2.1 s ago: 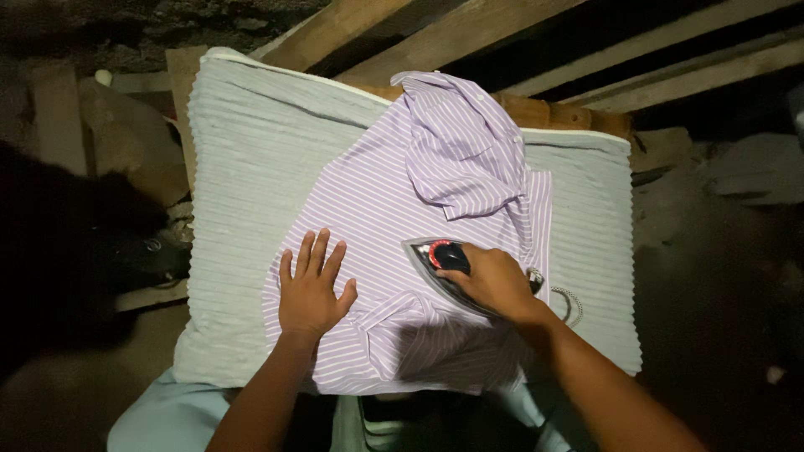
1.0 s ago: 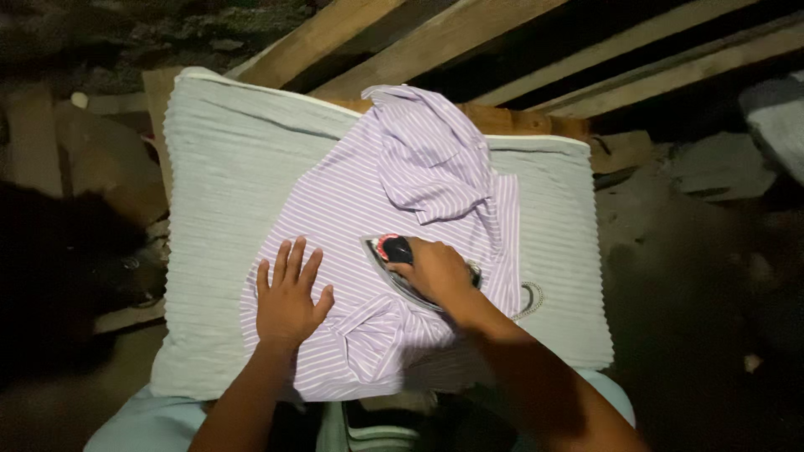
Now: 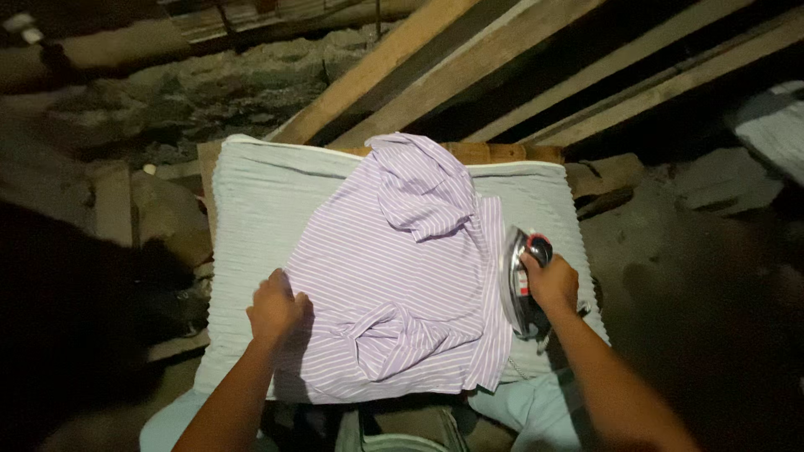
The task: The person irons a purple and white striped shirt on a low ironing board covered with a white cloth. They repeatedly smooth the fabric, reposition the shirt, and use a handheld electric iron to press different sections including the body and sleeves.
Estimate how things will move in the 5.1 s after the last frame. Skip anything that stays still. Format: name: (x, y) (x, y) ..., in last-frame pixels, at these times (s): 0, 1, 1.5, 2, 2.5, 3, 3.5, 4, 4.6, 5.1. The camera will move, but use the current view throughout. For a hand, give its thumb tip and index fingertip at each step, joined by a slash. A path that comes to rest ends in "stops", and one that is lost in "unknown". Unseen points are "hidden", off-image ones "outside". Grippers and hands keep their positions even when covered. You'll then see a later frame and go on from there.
purple and white striped shirt: (396, 270) (420, 271) (423, 313) (454, 336) (410, 282) (379, 249) (355, 53) (385, 213) (385, 227) (382, 221)
black and red electric iron: (528, 282) (516, 310) stops
left hand: (302, 298)/(281, 278) (385, 333)/(369, 285) (370, 335)/(377, 308) (289, 309)/(296, 295) (197, 218)/(205, 208) (171, 200)/(173, 179) outside (271, 296)/(276, 291) (299, 333)/(299, 330) (295, 333)/(295, 322)
right hand: (522, 257)/(544, 269) (374, 310)/(373, 310) (372, 373)/(373, 367) (566, 327)/(540, 316) (719, 233)/(713, 201) (559, 138)/(547, 127) outside (527, 249)/(519, 246) (511, 287)/(511, 286) (512, 272)/(506, 268)

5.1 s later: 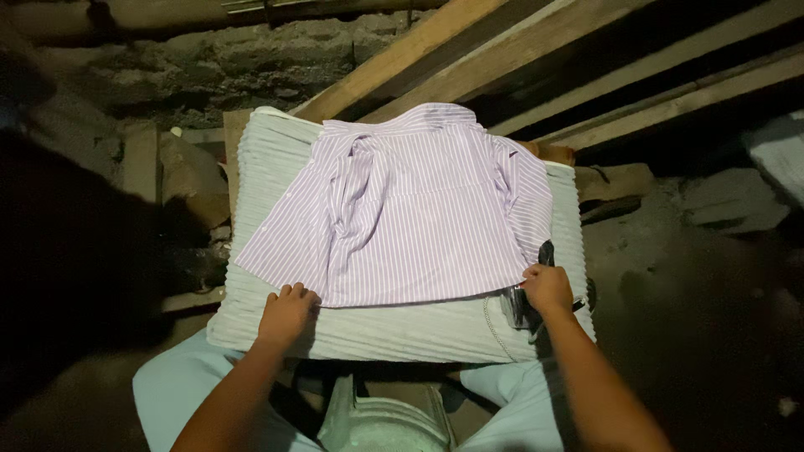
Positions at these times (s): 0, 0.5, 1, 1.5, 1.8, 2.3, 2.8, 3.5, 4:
black and red electric iron: (526, 298) (560, 302) (567, 268) (427, 279) (466, 279) (512, 278) (411, 277) (490, 275) (485, 275)
left hand: (313, 313)/(314, 303) (309, 313)/(311, 303) (315, 316)/(314, 308) (328, 308)/(312, 303) (328, 306)/(305, 299) (312, 296)/(307, 302) (314, 300)/(308, 306) (325, 312)/(310, 304) (324, 317)/(309, 304)
right hand: (532, 277)/(525, 273) (563, 295)/(559, 294) (586, 263)/(580, 230) (433, 283)/(421, 272) (462, 289)/(459, 269) (522, 286)/(511, 264) (403, 281)/(395, 272) (488, 284)/(486, 258) (489, 281)/(480, 267)

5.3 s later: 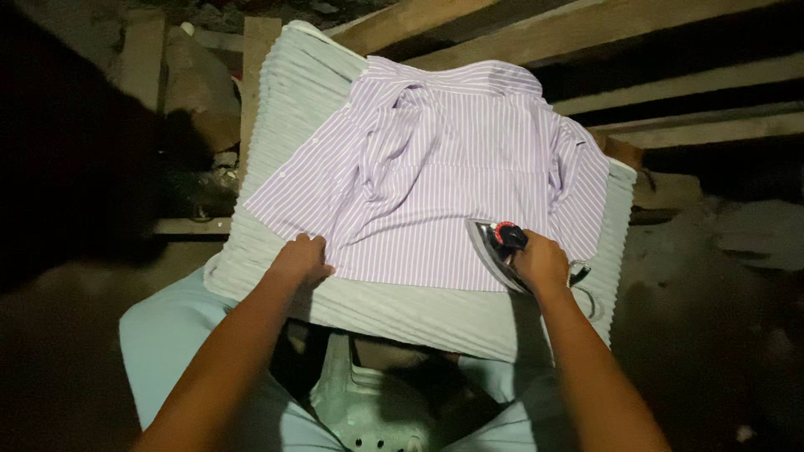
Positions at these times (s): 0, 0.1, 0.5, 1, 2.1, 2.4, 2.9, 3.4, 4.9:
black and red electric iron: (513, 255) (513, 255) (511, 256) (426, 231) (524, 244) (493, 241) (393, 236) (486, 236) (441, 259)
right hand: (517, 248)/(518, 237) (517, 248)/(517, 237) (515, 252)/(511, 239) (418, 233)/(408, 219) (527, 239)/(523, 227) (492, 240)/(485, 224) (383, 234)/(378, 225) (474, 237)/(484, 217) (436, 261)/(430, 246)

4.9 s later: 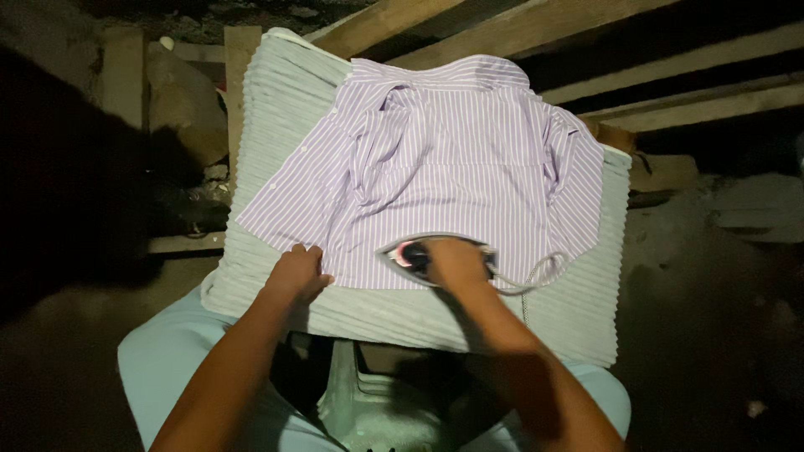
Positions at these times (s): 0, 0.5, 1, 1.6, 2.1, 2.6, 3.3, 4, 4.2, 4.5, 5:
purple and white striped shirt: (433, 178) (433, 178) (433, 178) (433, 178) (433, 178) (443, 193) (447, 189) (470, 206) (469, 204) (432, 142) (472, 93)
black and red electric iron: (436, 260) (517, 262) (468, 256) (442, 251) (536, 271) (567, 278) (574, 286) stops
left hand: (330, 281)/(315, 263) (330, 280)/(315, 264) (330, 280)/(314, 264) (330, 280)/(335, 242) (335, 284)/(334, 245) (352, 279)/(350, 268) (369, 269)/(371, 260) (336, 269)/(341, 254) (278, 228)/(289, 204) (233, 126)/(231, 93) (223, 81)/(236, 53)
right hand: (430, 263)/(424, 248) (521, 266)/(517, 250) (462, 261)/(458, 241) (431, 250)/(427, 240) (549, 263)/(555, 259) (582, 269)/(606, 262) (499, 273)/(486, 281) (541, 249)/(532, 238) (582, 230)/(572, 217) (677, 121)/(659, 110) (698, 150)/(690, 132)

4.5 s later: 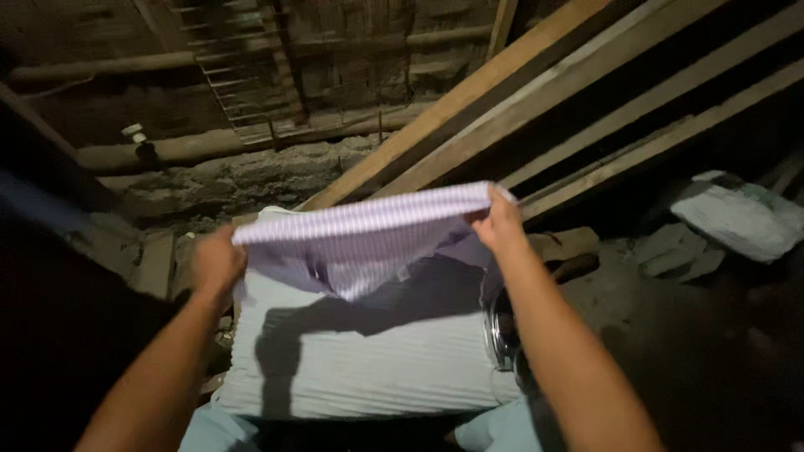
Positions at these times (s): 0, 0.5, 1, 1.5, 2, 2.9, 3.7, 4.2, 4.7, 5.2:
purple and white striped shirt: (371, 239) (384, 202) (390, 296) (396, 307) (387, 301) (394, 300) (393, 300) (393, 302) (393, 307) (388, 301)
black and red electric iron: (501, 329) (501, 329) (501, 329) (501, 329) (501, 329) (501, 329) (515, 310) (516, 314) (518, 314) (520, 297)
left hand: (237, 247)/(235, 230) (233, 216)/(239, 202) (282, 356)/(284, 352) (290, 385)/(289, 386) (334, 338)/(334, 332) (327, 334)/(324, 333) (336, 333)/(339, 321) (331, 336)/(327, 332) (346, 330)/(343, 328) (330, 322)/(330, 318)
right hand: (491, 184)/(481, 181) (514, 195)/(508, 188) (493, 322)/(506, 309) (488, 354)/(496, 333) (411, 357)/(407, 341) (398, 385)/(397, 383) (512, 303)/(528, 295) (511, 308)/(522, 305) (512, 308)/(522, 305) (524, 286)/(531, 292)

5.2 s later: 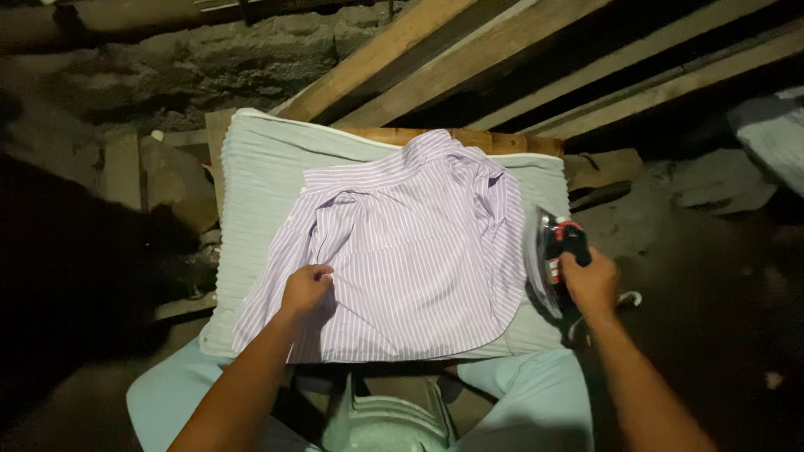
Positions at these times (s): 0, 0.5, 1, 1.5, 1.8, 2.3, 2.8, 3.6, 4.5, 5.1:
purple and white striped shirt: (396, 251) (395, 247) (387, 242) (382, 240) (381, 240) (376, 238) (383, 241) stops
black and red electric iron: (558, 264) (408, 279) (385, 269) (371, 243) (363, 229) (377, 259) (369, 224) (390, 215) (416, 222) (414, 223)
left hand: (327, 276)/(328, 269) (326, 280)/(327, 274) (326, 273)/(326, 259) (310, 256)/(311, 242) (311, 258)/(314, 249) (317, 240)/(315, 224) (327, 256)/(322, 239) (364, 305)/(346, 244) (361, 311)/(343, 243) (361, 312)/(344, 244)
right hand: (568, 255)/(574, 261) (398, 277)/(401, 257) (372, 267)/(389, 261) (361, 236)/(377, 235) (352, 220)/(371, 220) (367, 261)/(379, 249) (362, 217)/(381, 216) (381, 207)/(401, 209) (409, 211)/(431, 215) (407, 215)/(427, 221)

